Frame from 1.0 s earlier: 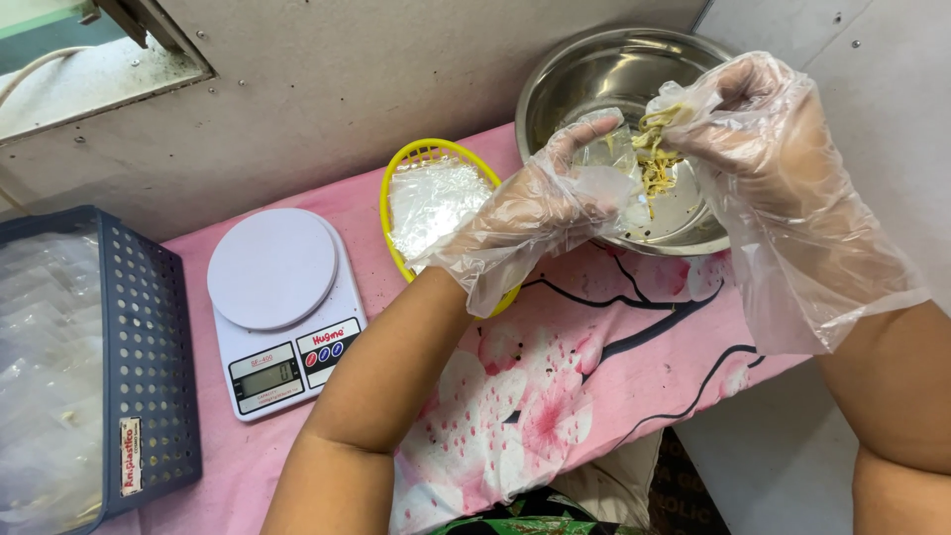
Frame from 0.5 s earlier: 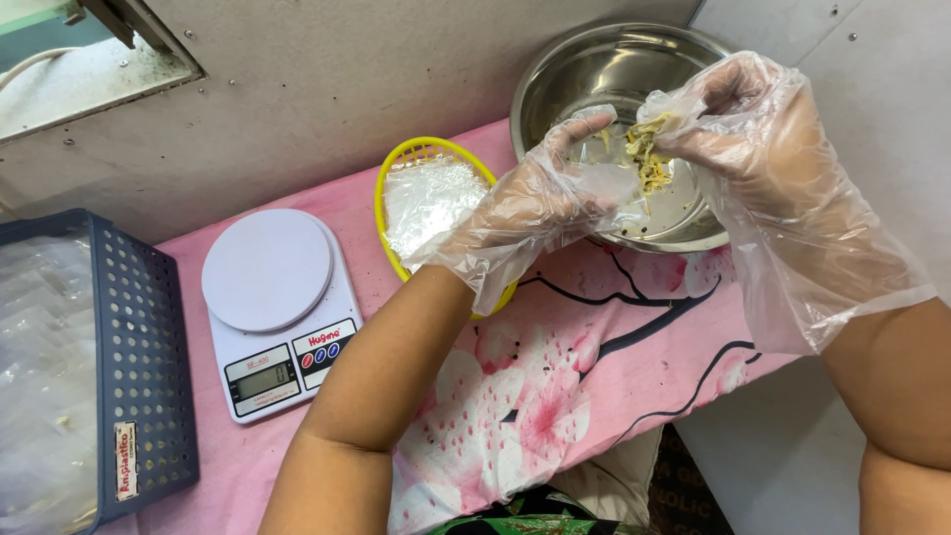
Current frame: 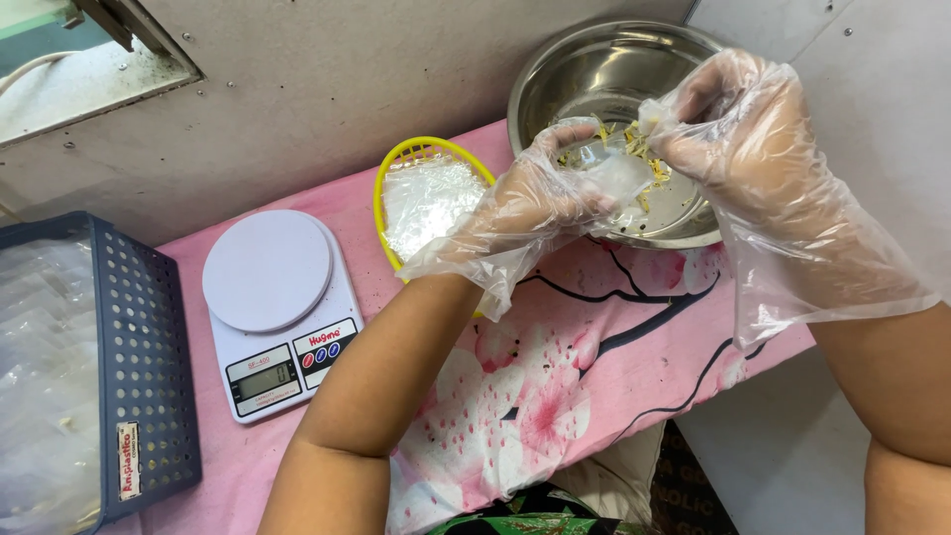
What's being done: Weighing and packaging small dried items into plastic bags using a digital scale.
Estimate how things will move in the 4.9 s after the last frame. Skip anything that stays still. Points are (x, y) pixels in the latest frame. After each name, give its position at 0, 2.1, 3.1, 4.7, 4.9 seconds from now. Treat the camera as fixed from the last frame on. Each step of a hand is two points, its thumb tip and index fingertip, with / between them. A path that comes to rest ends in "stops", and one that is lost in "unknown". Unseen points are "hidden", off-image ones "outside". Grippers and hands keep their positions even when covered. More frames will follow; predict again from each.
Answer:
small clear plastic bag: (606, 163) (611, 142) (580, 162) (610, 142) (609, 146)
bunch of dried yellowish strips: (639, 137) hidden (604, 131) (663, 82) (655, 92)
left hand: (609, 204)/(596, 132) (603, 144)/(597, 132) (558, 156)/(560, 161) (527, 142)/(589, 134) (534, 150)/(577, 145)
right hand: (658, 130)/(688, 116) (605, 138)/(614, 174) (601, 171)/(609, 137) (665, 71)/(680, 73) (657, 94)/(668, 100)

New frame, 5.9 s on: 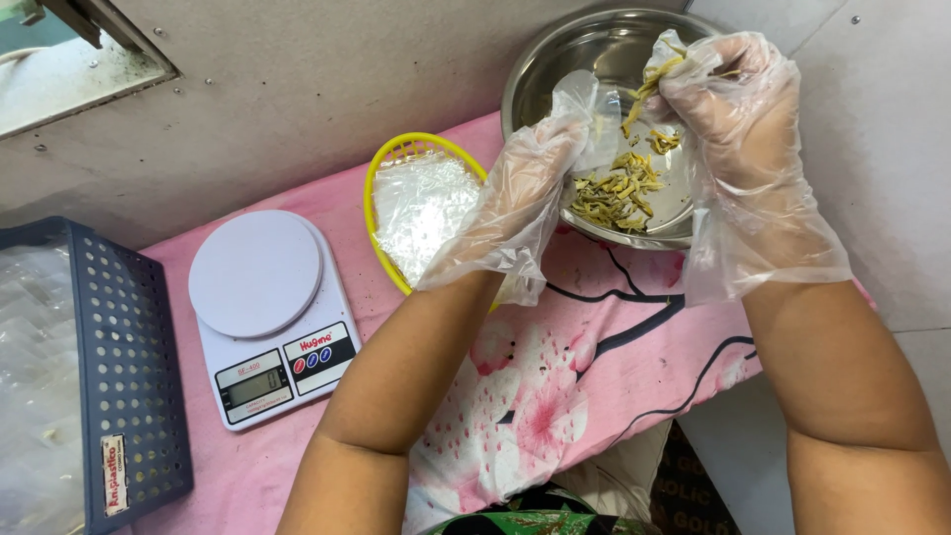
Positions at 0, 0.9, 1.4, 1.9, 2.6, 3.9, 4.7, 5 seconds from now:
small clear plastic bag: (597, 131) (603, 127) (613, 123) (615, 122) (621, 128) (632, 147) (636, 143) (607, 152)
bunch of dried yellowish strips: (649, 86) (651, 95) (634, 105) (642, 111) (642, 130) (639, 122) (661, 81) (612, 134)
left hand: (579, 135)/(592, 128) (582, 140)/(577, 117) (595, 146)/(586, 130) (595, 151)/(605, 129) (615, 131)/(602, 137) (611, 127)/(609, 159) (623, 140)/(638, 106) (566, 144)/(586, 125)
right hand: (662, 82)/(687, 76) (665, 85)/(698, 95) (643, 121)/(691, 114) (638, 113)/(665, 110) (646, 137)/(688, 111) (644, 112)/(681, 116) (684, 77)/(703, 64) (645, 154)/(622, 136)

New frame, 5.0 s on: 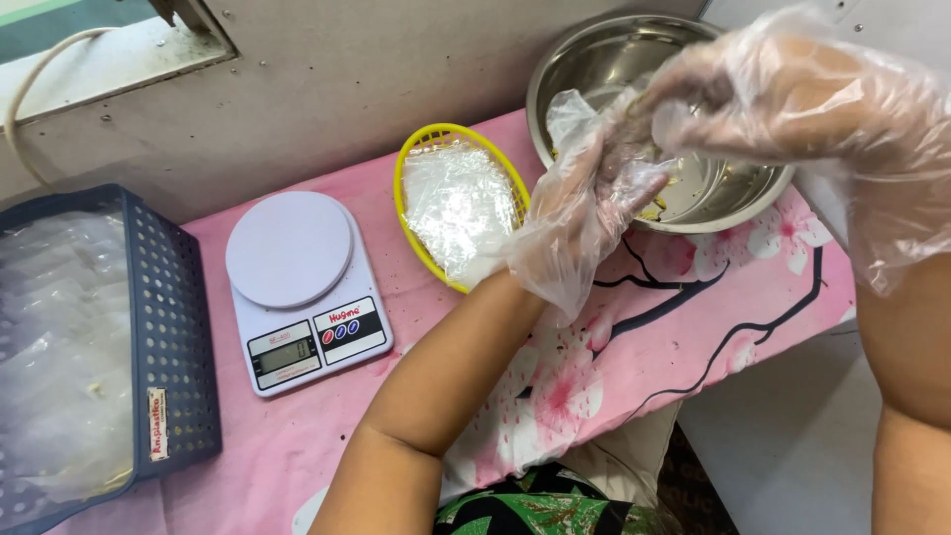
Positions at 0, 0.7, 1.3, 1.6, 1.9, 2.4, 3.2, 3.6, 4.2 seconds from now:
small clear plastic bag: (632, 141) (633, 106) (643, 100) (656, 76) (651, 80) (643, 89) (641, 84) (633, 80) (621, 110)
bunch of dried yellowish strips: (642, 119) (640, 106) (664, 107) (668, 71) (668, 80) (654, 110) (651, 96) (646, 90) (628, 116)
left hand: (594, 131)/(612, 117) (590, 113)/(610, 88) (625, 138)/(615, 100) (638, 118)/(612, 88) (636, 119)/(616, 94) (628, 133)/(599, 112) (622, 126)/(596, 98) (614, 131)/(592, 93) (555, 109)/(625, 104)
right hand: (673, 136)/(650, 122) (673, 66)/(697, 45) (671, 68)/(692, 43) (699, 8)/(702, 22) (671, 54)/(656, 60) (676, 47)/(680, 60) (689, 50)/(690, 62) (703, 39)/(683, 51) (656, 72)/(694, 103)

